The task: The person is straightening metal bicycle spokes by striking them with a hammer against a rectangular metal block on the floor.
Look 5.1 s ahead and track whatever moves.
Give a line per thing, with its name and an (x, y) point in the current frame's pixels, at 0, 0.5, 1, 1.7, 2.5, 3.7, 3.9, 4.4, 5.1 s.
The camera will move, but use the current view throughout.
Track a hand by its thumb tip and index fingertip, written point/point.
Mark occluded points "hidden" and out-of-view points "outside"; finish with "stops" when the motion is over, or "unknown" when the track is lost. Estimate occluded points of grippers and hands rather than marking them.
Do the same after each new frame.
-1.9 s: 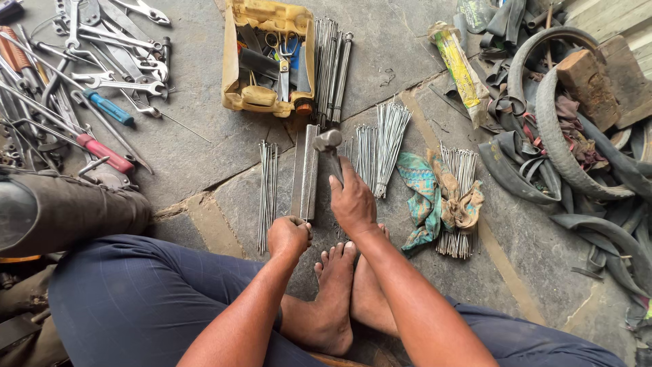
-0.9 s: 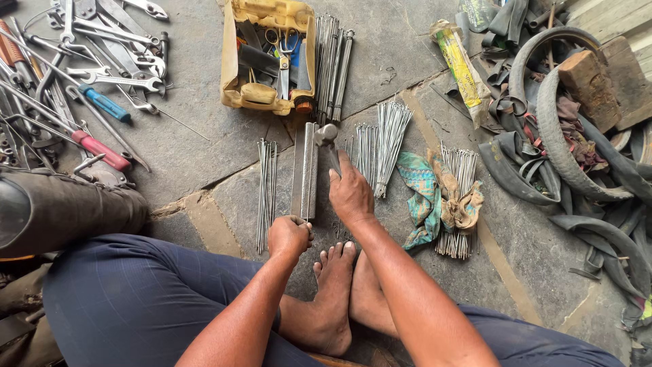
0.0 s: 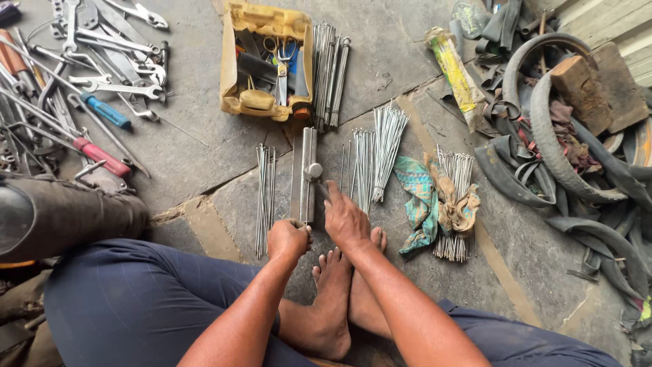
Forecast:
steel hammer: (325, 192) (327, 161) (325, 182) (348, 202) (330, 195) (419, 237) stops
thin metal bicycle spoke: (342, 170) (342, 170) (342, 170) (342, 170) (342, 170) (342, 170) (342, 170) (349, 190) (299, 190)
left hand: (308, 227)/(309, 234) (306, 228)/(309, 235) (308, 225)/(309, 233) (308, 226)/(308, 231) (308, 226)/(307, 234) (248, 183)/(246, 183) (265, 199)/(259, 202) (291, 209)/(283, 207) (304, 196)/(306, 199)
right hand: (326, 202)/(333, 178) (326, 175)/(333, 157) (326, 188)/(331, 165) (339, 200)/(346, 196) (330, 207)/(335, 188) (394, 214)/(397, 212) (345, 222)/(352, 219) (342, 218)/(346, 215) (308, 228)/(299, 224)

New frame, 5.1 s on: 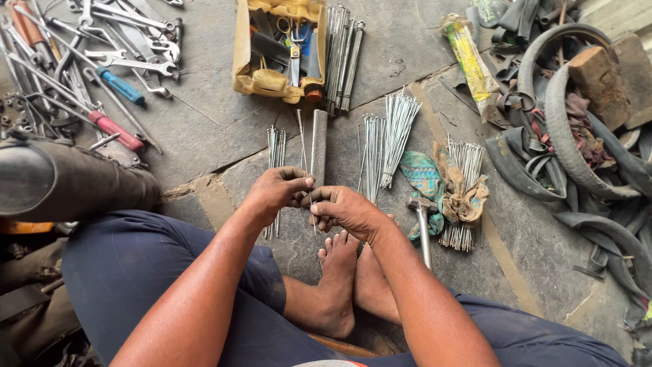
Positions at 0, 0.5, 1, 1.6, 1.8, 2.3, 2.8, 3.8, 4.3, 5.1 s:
steel hammer: (424, 226) (424, 226) (424, 226) (424, 226) (424, 226) (424, 226) (424, 226) (407, 182) (334, 152) (341, 149)
thin metal bicycle spoke: (306, 166) (286, 157) (287, 159) (277, 174) (274, 178) (269, 188) (261, 190) stops
thin metal bicycle spoke: (360, 171) (360, 171) (360, 171) (360, 171) (360, 171) (355, 173) (314, 161) stops
left hand: (310, 178)/(311, 182) (299, 170)/(292, 172) (296, 171)/(291, 173) (261, 195)/(260, 191) (264, 197)/(262, 191) (284, 197)/(277, 200) (316, 210)/(315, 218) stops
right hand: (312, 209)/(304, 205) (308, 224)/(302, 224) (347, 199)/(345, 199) (355, 196)/(361, 197) (357, 196)/(363, 196) (353, 194)/(358, 195) (316, 187)/(318, 191) (397, 185)/(403, 178) (333, 163)/(340, 143) (338, 162)/(344, 142)

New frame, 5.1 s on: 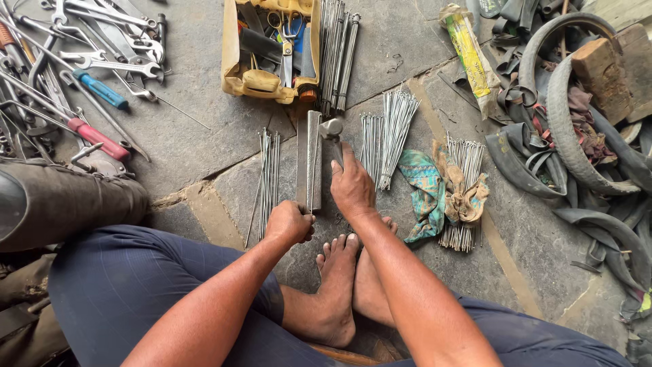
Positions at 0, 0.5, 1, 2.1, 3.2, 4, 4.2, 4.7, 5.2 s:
steel hammer: (337, 152) (351, 163) (345, 152) (336, 156) (339, 170) (340, 153) (339, 145) (351, 161) (333, 154)
right hand: (335, 164)/(341, 143) (343, 173)/(350, 161) (340, 163)/(349, 145) (332, 168)/(338, 154) (337, 179)/(343, 160) (337, 165)/(342, 153) (337, 156)/(342, 140) (343, 170)/(352, 159) (331, 163)/(336, 145)

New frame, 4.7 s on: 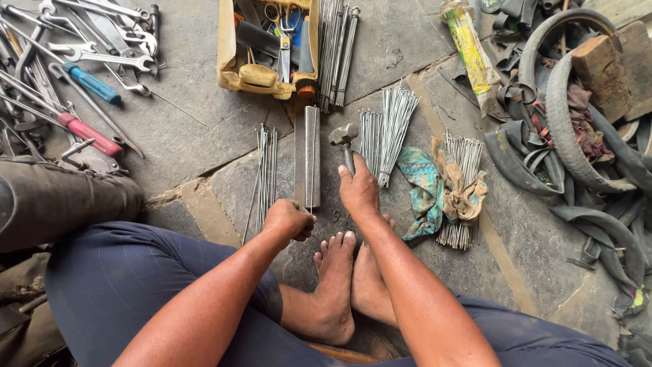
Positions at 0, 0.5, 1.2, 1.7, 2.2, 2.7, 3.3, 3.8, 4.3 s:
steel hammer: (349, 159) (331, 152) (330, 156) (329, 175) (336, 202) (350, 195) (330, 174) (340, 186) (428, 232)
thin metal bicycle spoke: (312, 164) (312, 165) (312, 165) (312, 165) (313, 168) (311, 167) (314, 166) (313, 166) (260, 180)
left hand: (315, 218)/(310, 223) (315, 220)/(311, 224) (317, 217)/(310, 221) (318, 217)/(311, 222) (319, 219)/(312, 223) (315, 218)/(312, 220) (316, 216)/(313, 220) (316, 215)/(313, 220) (269, 230)/(270, 235)
right hand: (341, 168)/(350, 158) (328, 162)/(334, 144) (328, 165)/(334, 149) (329, 183)/(334, 163) (333, 211)/(339, 189) (344, 204)/(350, 190) (327, 180)/(334, 163) (340, 198)/(346, 180) (418, 221)/(416, 223)

